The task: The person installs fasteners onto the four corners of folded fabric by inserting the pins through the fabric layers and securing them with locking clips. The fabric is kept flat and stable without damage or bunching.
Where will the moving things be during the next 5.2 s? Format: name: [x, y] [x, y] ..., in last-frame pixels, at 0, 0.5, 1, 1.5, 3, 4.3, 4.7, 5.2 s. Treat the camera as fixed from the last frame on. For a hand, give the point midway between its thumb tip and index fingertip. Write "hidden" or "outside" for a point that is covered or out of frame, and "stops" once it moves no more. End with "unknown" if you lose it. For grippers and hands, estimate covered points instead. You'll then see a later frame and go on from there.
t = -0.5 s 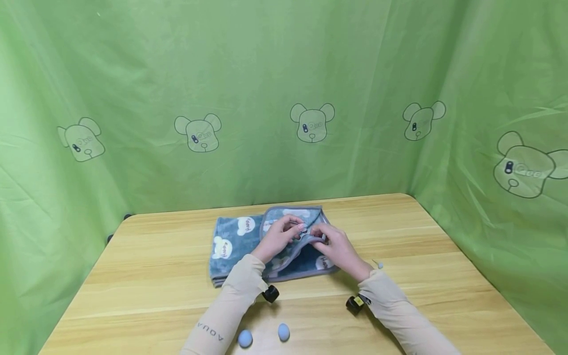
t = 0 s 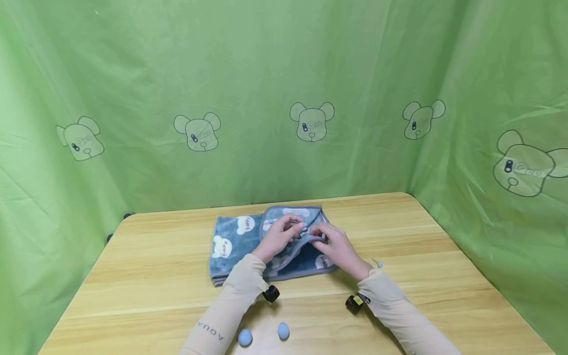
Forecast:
left hand: [317, 222] [318, 224] [319, 226] [323, 230] [285, 210] [312, 232] [325, 270] [324, 271]
right hand: [325, 236] [326, 236] [326, 235] [327, 234] [370, 208] [389, 262] stops

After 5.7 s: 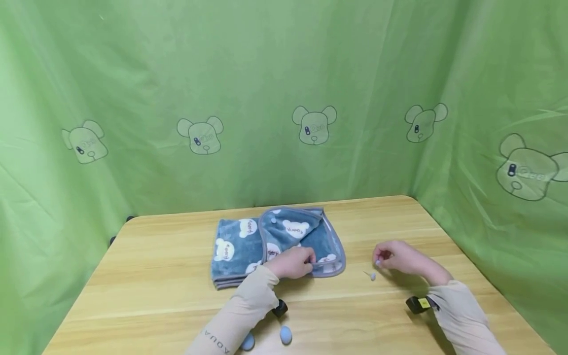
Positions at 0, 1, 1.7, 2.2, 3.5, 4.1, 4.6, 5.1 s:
small blue-headed pin: [379, 262] [313, 238] [311, 239] hidden hidden hidden hidden hidden
left hand: [325, 263] [314, 227] [317, 227] [322, 230] [327, 237] [324, 238] [310, 256] [304, 319]
right hand: [388, 262] [327, 236] [322, 236] [324, 235] [328, 229] [328, 233] stops

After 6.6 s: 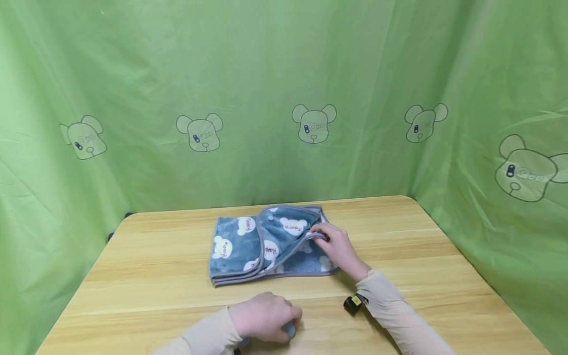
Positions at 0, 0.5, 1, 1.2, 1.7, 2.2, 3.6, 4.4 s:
round blue locking clip: [289, 329] hidden hidden hidden [287, 217] [294, 214] [305, 221] [307, 223]
left hand: [303, 328] [310, 298] [310, 253] [310, 239] [310, 220] [314, 212] [324, 219] [326, 221]

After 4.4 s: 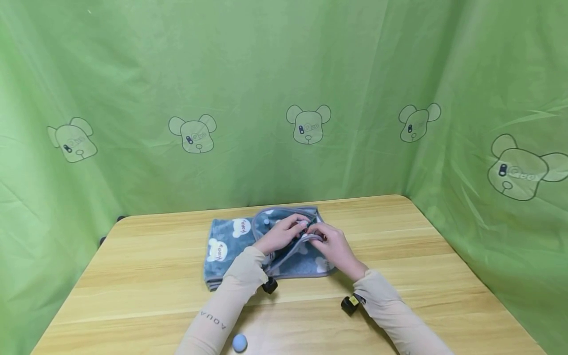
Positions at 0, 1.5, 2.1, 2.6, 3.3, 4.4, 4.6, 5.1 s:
left hand: [322, 222] [321, 223] [321, 224] [322, 228] [318, 231] [288, 221] [276, 222] [268, 226]
right hand: [322, 235] [322, 236] [322, 236] [322, 236] [322, 236] [345, 213] [359, 209] [382, 219]

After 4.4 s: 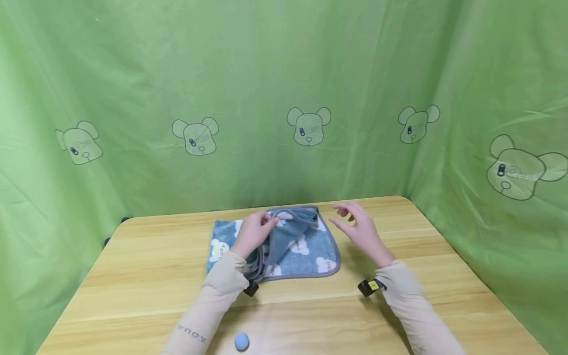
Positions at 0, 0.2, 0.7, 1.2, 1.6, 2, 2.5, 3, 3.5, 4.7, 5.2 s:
small blue-headed pin: hidden [366, 277] [366, 277] [366, 277] [366, 277] [366, 276] [366, 275] [355, 266] [332, 255] [311, 245] [311, 241]
left hand: [289, 222] [277, 223] [270, 227] [284, 232] [311, 262] [320, 275] [321, 272] [317, 256] [316, 241] stops
right hand: [346, 213] [359, 209] [383, 220] [384, 248] [381, 269] [379, 275] [377, 277] [365, 266] [342, 255] [324, 244] [325, 234]

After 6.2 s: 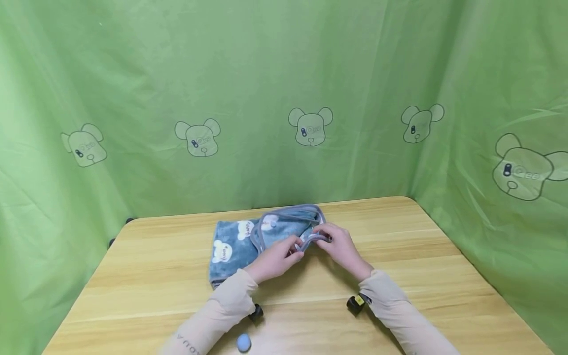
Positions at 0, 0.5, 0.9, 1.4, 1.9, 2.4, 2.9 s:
round blue locking clip: [243, 342] [243, 342] [243, 342] [243, 342] [242, 343] [248, 330] [259, 278]
left hand: [317, 250] [290, 254] [274, 286] [261, 343] [258, 344] [263, 330] [278, 279]

